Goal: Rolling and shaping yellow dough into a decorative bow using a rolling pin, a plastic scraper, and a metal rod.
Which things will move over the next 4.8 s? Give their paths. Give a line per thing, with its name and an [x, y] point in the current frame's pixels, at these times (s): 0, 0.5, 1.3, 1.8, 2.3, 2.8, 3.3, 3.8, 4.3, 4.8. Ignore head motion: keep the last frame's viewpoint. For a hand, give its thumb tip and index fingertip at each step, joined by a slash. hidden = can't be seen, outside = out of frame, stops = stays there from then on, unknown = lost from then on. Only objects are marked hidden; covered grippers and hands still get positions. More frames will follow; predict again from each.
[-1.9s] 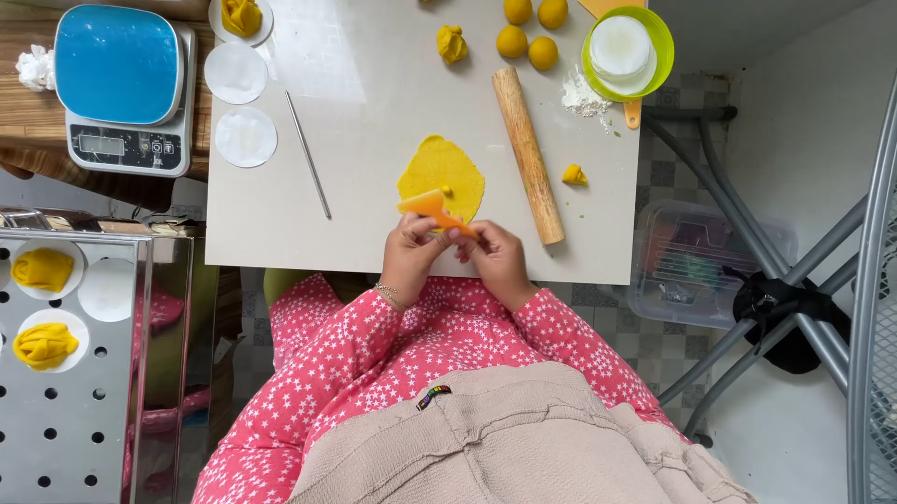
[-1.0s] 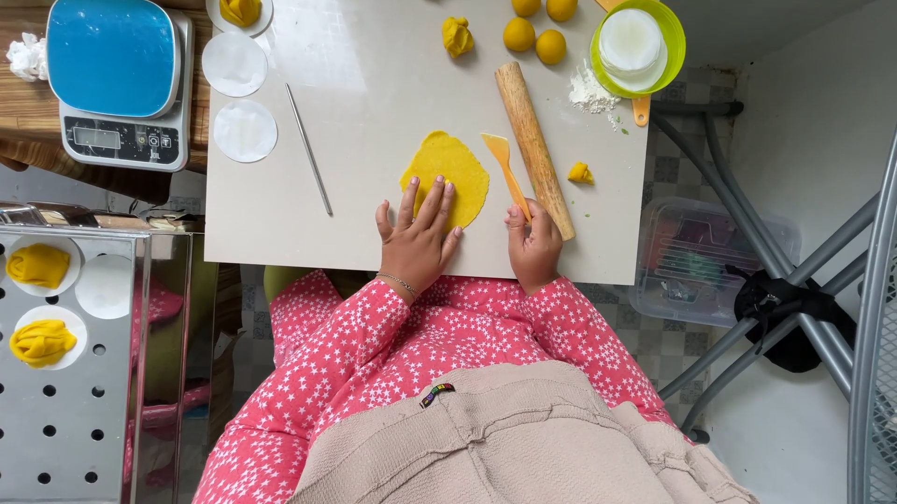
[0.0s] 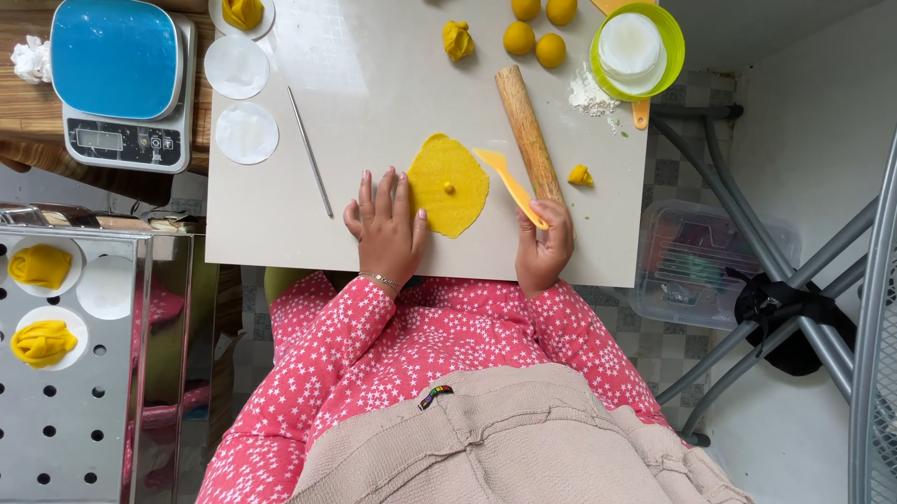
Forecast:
orange plastic scraper: [510, 183] [494, 174] [477, 176] [475, 177] [488, 172] [508, 168] [512, 169] [513, 168] [462, 148] [458, 149]
right hand: [525, 210]/[532, 203] [511, 167]/[507, 172] [487, 167]/[485, 172] [480, 171]/[481, 168] [491, 162]/[493, 165] [513, 159]/[514, 158] [519, 156]/[520, 161] [522, 162]/[527, 163] [469, 143]/[477, 112] [462, 146]/[471, 115]

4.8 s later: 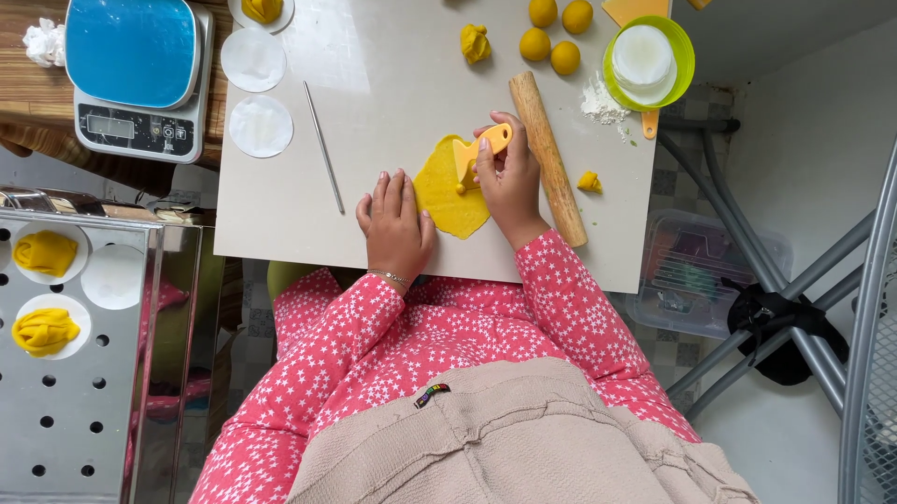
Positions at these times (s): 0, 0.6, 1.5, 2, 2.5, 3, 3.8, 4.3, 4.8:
orange plastic scraper: [479, 148] [475, 149] [461, 121] [462, 85] [461, 170] [456, 179] [436, 190] [429, 190] [403, 186]
left hand: [424, 211]/[413, 180] [424, 210]/[412, 179] [423, 210]/[409, 179] [423, 209]/[409, 178] [436, 215]/[405, 178] [431, 224]/[402, 182] [425, 224]/[398, 184] [417, 225]/[387, 183] [408, 229]/[358, 187]
right hand: [483, 146]/[494, 115] [471, 149]/[478, 128] [458, 113]/[462, 99] [457, 84]/[461, 68] [471, 161]/[466, 171] [469, 174]/[464, 176] [440, 179]/[440, 184] [436, 182]/[435, 188] [413, 180]/[409, 188]

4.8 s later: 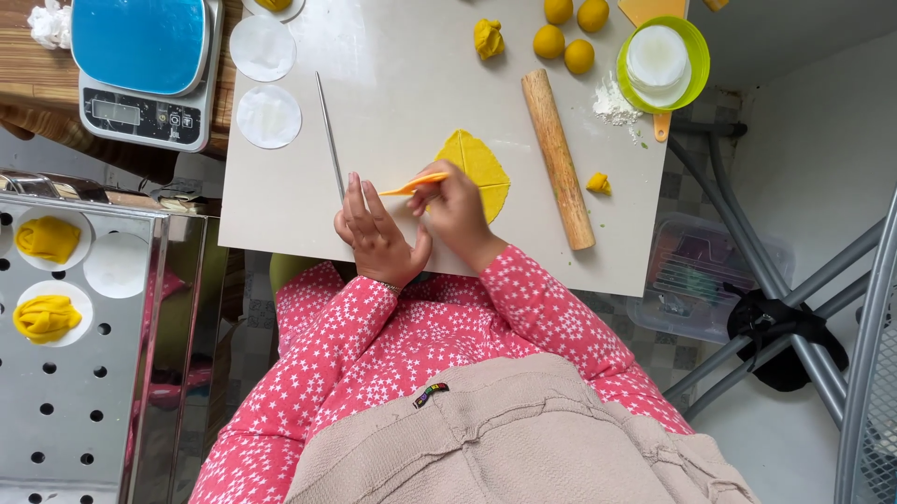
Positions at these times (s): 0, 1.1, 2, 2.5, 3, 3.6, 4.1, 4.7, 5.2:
orange plastic scraper: [413, 185] [496, 215] [491, 207] [496, 241] [526, 248] [531, 180] stops
right hand: [424, 179]/[419, 187] [510, 204]/[498, 206] [489, 200]/[484, 201] [497, 237]/[492, 239] [542, 234]/[528, 242] [521, 219]/[514, 206] [513, 219]/[519, 207] [476, 234]/[487, 213] [500, 212]/[509, 197]

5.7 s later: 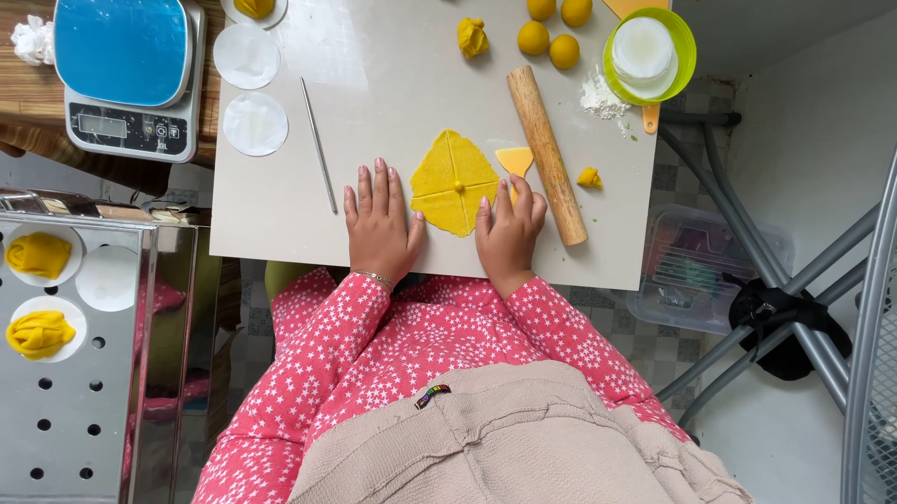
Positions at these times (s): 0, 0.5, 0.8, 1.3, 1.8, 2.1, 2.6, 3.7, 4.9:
right hand: [486, 201]/[497, 184] [490, 199]/[502, 184] [487, 198]/[498, 185] [488, 192]/[496, 185] [486, 191]/[497, 187] [490, 190]/[492, 189] [480, 196]/[488, 185] [495, 198]/[483, 192] [474, 201]/[472, 193]

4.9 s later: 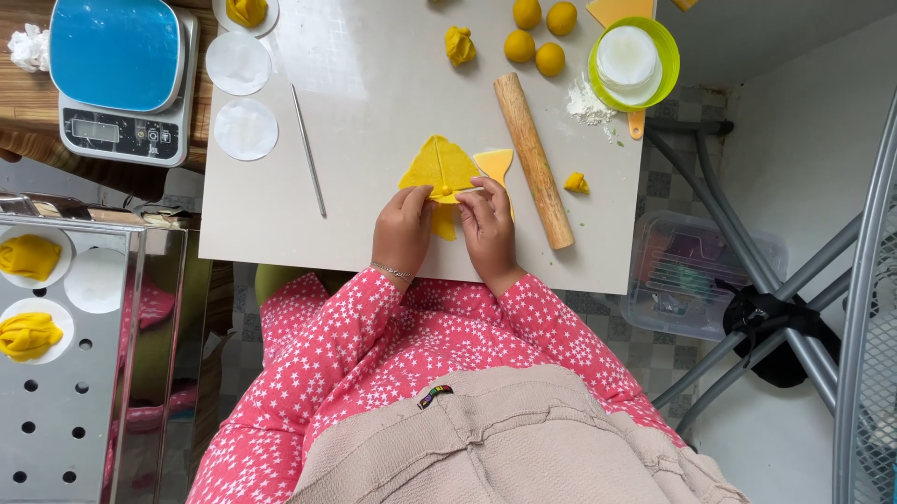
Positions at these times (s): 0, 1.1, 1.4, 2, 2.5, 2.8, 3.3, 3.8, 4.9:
left hand: [431, 202]/[429, 190] [431, 184]/[434, 176] [436, 173]/[441, 167] [448, 170]/[450, 165] [443, 178]/[455, 170] [443, 186]/[457, 168] [447, 191]/[460, 169] [444, 195]/[456, 166] [440, 186]/[450, 154]
right hand: [461, 204]/[459, 196] [463, 192]/[463, 174] [463, 192]/[464, 173] [464, 190]/[463, 174] [466, 190]/[467, 172] [471, 187]/[472, 172] [473, 184]/[475, 175] [469, 184]/[467, 175] [449, 196]/[451, 178]

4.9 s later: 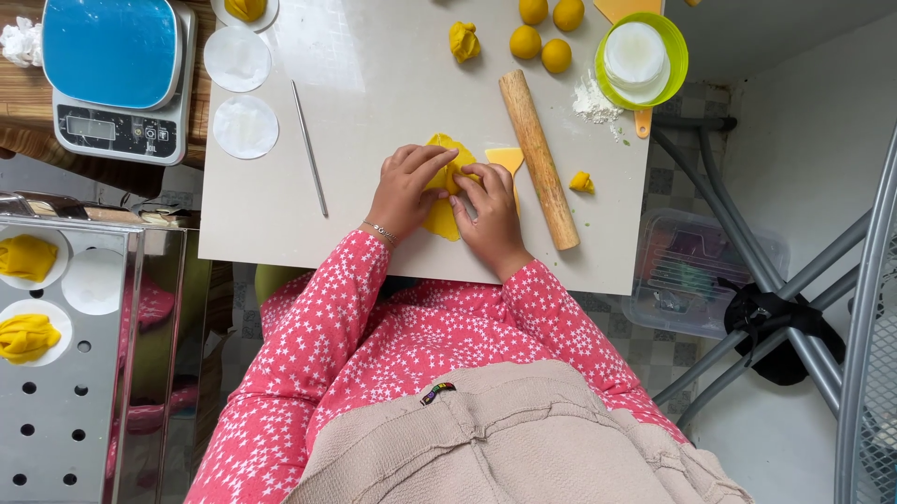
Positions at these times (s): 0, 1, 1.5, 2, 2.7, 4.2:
left hand: [442, 185]/[453, 153] [442, 181]/[442, 164] [443, 179]/[441, 170] [439, 189]/[438, 184] [445, 220]/[432, 181] [460, 233]/[442, 194]

